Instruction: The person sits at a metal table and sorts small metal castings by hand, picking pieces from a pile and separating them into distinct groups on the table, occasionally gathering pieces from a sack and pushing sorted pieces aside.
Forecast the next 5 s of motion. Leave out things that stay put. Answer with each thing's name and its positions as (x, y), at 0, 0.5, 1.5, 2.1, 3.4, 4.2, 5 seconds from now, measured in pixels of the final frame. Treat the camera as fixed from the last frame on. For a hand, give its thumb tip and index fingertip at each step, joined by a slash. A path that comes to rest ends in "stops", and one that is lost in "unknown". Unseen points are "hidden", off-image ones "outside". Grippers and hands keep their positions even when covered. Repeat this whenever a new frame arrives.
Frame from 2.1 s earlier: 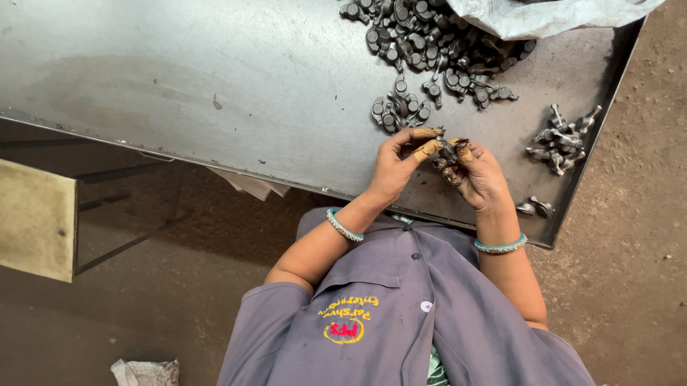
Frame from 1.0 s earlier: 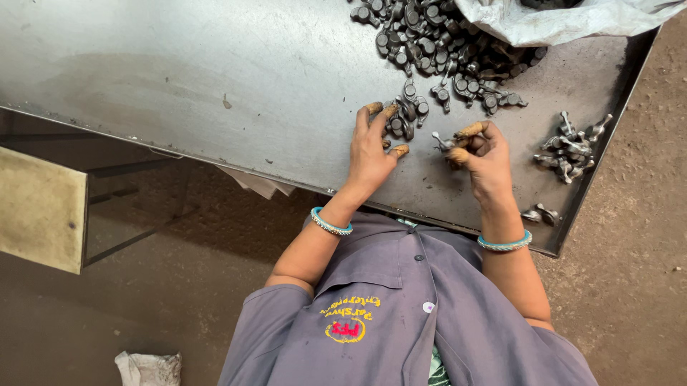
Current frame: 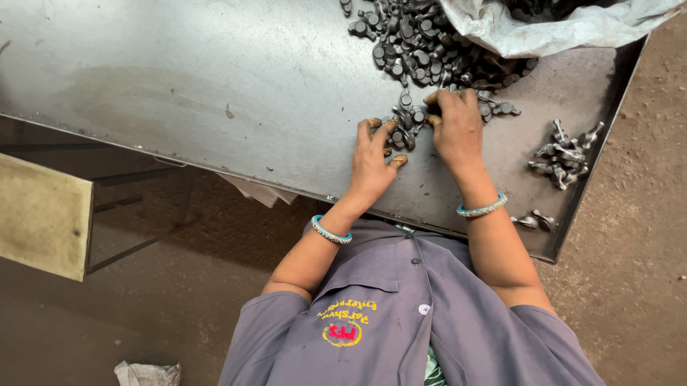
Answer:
handful of metal castings: (433, 108) (449, 137) hidden hidden hidden hidden hidden
handful of metal castings: hidden hidden (422, 137) (446, 146) (450, 150) hidden hidden
handful of metal castings: hidden hidden hidden (399, 136) (398, 133) (425, 156) (482, 97)
left hand: (403, 160)/(391, 124) (421, 166)/(412, 125) (408, 149)/(403, 144) (399, 144)/(392, 130) (398, 152)/(391, 128) (410, 154)/(407, 139) (406, 142)/(402, 130)
right hand: (434, 117)/(431, 101) (456, 142)/(465, 123) (486, 125)/(498, 101) (445, 148)/(454, 132) (457, 139)/(452, 128) (434, 164)/(435, 146) (474, 118)/(483, 95)

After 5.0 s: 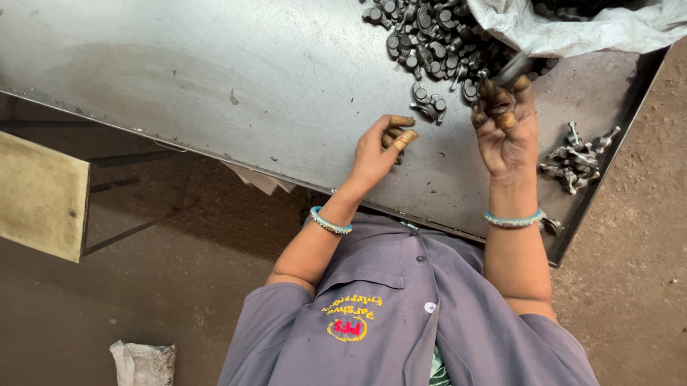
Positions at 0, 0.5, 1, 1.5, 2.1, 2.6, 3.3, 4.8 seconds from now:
handful of metal castings: (428, 104) (434, 129) (436, 160) (461, 162) hidden hidden hidden hidden
small bunch of metal castings: (400, 47) (401, 49) (418, 90) (416, 109) (412, 118) (414, 132) (412, 124) (399, 138)
handful of metal castings: hidden hidden hidden (440, 137) (440, 137) (454, 142) (445, 169) hidden
left hand: (413, 137)/(410, 124) (413, 88)/(422, 38) (409, 103)/(422, 77) (407, 133)/(414, 106) (406, 144)/(409, 115) (428, 164)/(419, 121) (419, 162)/(421, 148) (396, 142)/(396, 129)
right hand: (487, 116)/(497, 93) (431, 144)/(433, 124) (433, 170)/(437, 151) (474, 158)/(462, 146) (467, 113)/(482, 92) (461, 137)/(471, 125) (450, 158)/(450, 151) (501, 83)/(508, 67)

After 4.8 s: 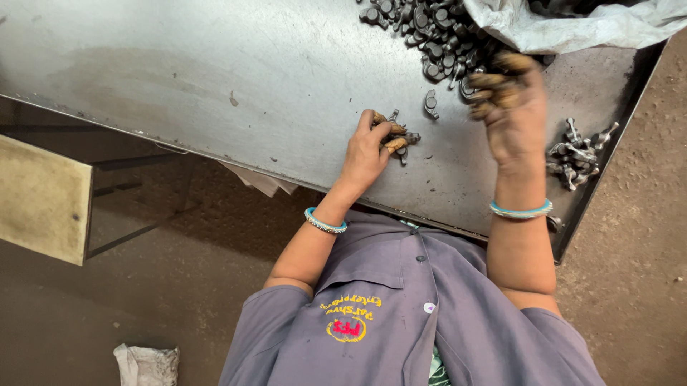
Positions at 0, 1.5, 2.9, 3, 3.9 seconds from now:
small bunch of metal castings: (398, 137) (389, 131) (391, 139) (388, 137) (411, 159)
handful of metal castings: hidden hidden (421, 153) (427, 147) (442, 155)
left hand: (395, 142)/(395, 128) (410, 151)/(389, 111) (394, 138)/(390, 112) (390, 138)/(386, 112) (423, 156)/(419, 149)
right hand: (499, 81)/(505, 65) (493, 111)/(505, 92) (447, 136)/(466, 111) (414, 160)/(426, 136) (453, 149)/(448, 137)

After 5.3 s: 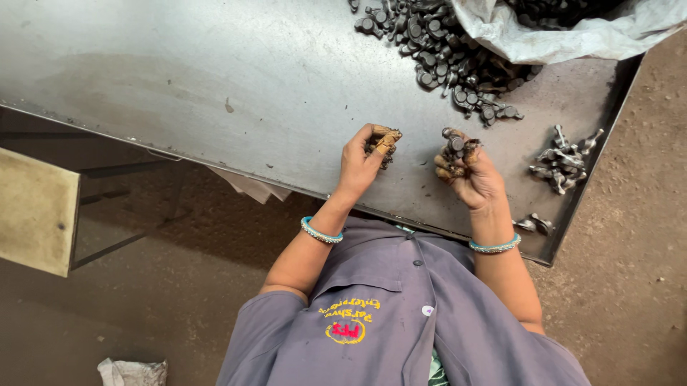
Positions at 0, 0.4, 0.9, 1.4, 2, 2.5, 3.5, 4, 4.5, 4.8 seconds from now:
cluster of dark metal castings: hidden (428, 51) (429, 38) (420, 78) (404, 120) stops
handful of metal castings: hidden hidden hidden hidden (428, 158) (449, 172) hidden hidden hidden hidden
handful of metal castings: hidden hidden hidden hidden hidden (456, 131) (460, 146) (459, 167) hidden hidden
left hand: (390, 141)/(391, 136) (399, 141)/(392, 129) (418, 74)/outside (401, 99)/(431, 48) (386, 158)/(381, 123) (399, 164)/(397, 140) (407, 173)/(407, 150) (415, 178)/(418, 155) (378, 157)/(359, 123) (382, 159)/(370, 131)
right hand: (467, 147)/(449, 132) (455, 145)/(439, 135) (499, 76)/(510, 50) (435, 122)/(431, 87) (427, 173)/(437, 148) (457, 169)/(455, 157) (458, 155)/(466, 134) (470, 169)/(462, 153) (442, 143)/(455, 115) (431, 156)/(435, 140)

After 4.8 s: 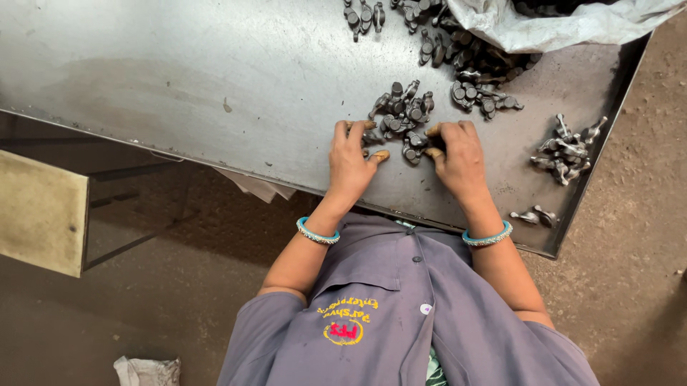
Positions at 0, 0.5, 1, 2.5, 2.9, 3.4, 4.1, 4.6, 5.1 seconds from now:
handful of metal castings: (432, 140) (451, 164) (465, 121) hidden hidden hidden hidden hidden hidden
handful of metal castings: hidden (415, 149) (415, 149) (441, 160) (474, 151) hidden hidden hidden hidden
handful of metal castings: hidden hidden hidden hidden (433, 154) (436, 153) (445, 175) hidden hidden
left hand: (383, 155)/(370, 126) (402, 158)/(390, 142) (397, 165)/(391, 146) (418, 163)/(422, 154) (404, 154)/(401, 150) (404, 156)/(399, 141) (418, 161)/(416, 145) (400, 152)/(390, 132) (423, 172)/(415, 143)
right hand: (433, 150)/(435, 134) (464, 158)/(455, 147) (457, 128)/(472, 105) (455, 153)/(446, 148) (471, 134)/(480, 126) (435, 159)/(443, 141) (455, 168)/(450, 152) (419, 159)/(428, 138) (448, 163)/(459, 142)

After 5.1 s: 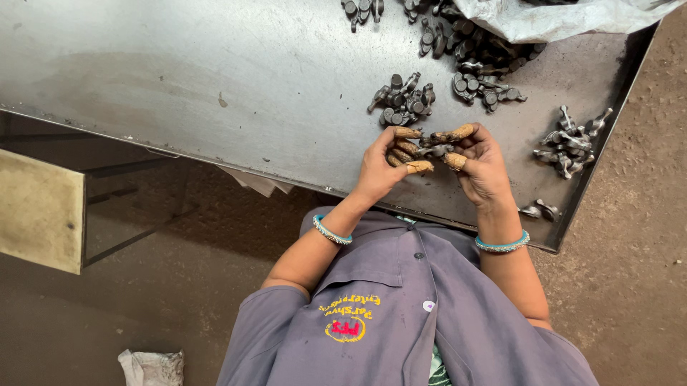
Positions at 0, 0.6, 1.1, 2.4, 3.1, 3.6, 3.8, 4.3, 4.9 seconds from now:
handful of metal castings: (436, 148) (463, 123) hidden hidden hidden hidden hidden hidden hidden
handful of metal castings: hidden hidden hidden (425, 135) (444, 148) (440, 168) (451, 167) hidden hidden
handful of metal castings: hidden hidden hidden hidden hidden (425, 135) (425, 135) (430, 141) (467, 161)
left hand: (424, 166)/(415, 137) (410, 144)/(397, 119) (394, 145)/(388, 114) (400, 146)/(395, 125) (420, 159)/(417, 141) (419, 158)/(414, 146) (408, 150)/(399, 144) (404, 155)/(401, 134) (414, 158)/(412, 139)
right hand: (448, 156)/(459, 135) (464, 111)/(469, 104) (417, 133)/(425, 113) (423, 144)/(430, 124) (458, 147)/(460, 131) (442, 160)/(443, 151) (452, 154)/(455, 142) (428, 157)/(436, 121) (484, 149)/(465, 141)

